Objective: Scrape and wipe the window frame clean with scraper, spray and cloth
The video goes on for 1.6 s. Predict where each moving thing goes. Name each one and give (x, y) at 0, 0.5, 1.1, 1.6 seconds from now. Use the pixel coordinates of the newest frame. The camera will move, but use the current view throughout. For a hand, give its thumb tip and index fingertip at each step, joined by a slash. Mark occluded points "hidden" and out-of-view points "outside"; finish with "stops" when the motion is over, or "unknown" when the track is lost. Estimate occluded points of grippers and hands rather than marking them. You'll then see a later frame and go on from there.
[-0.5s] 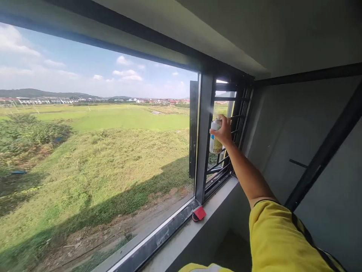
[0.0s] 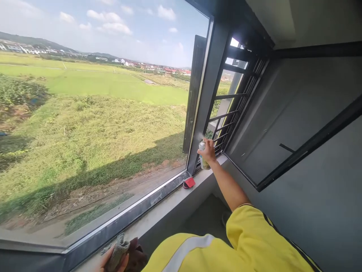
spray can: (204, 155) (201, 163) (190, 190) (151, 224)
right hand: (201, 148)/(203, 137) (196, 157)/(199, 148) (187, 182)/(189, 174) (143, 220)/(144, 207)

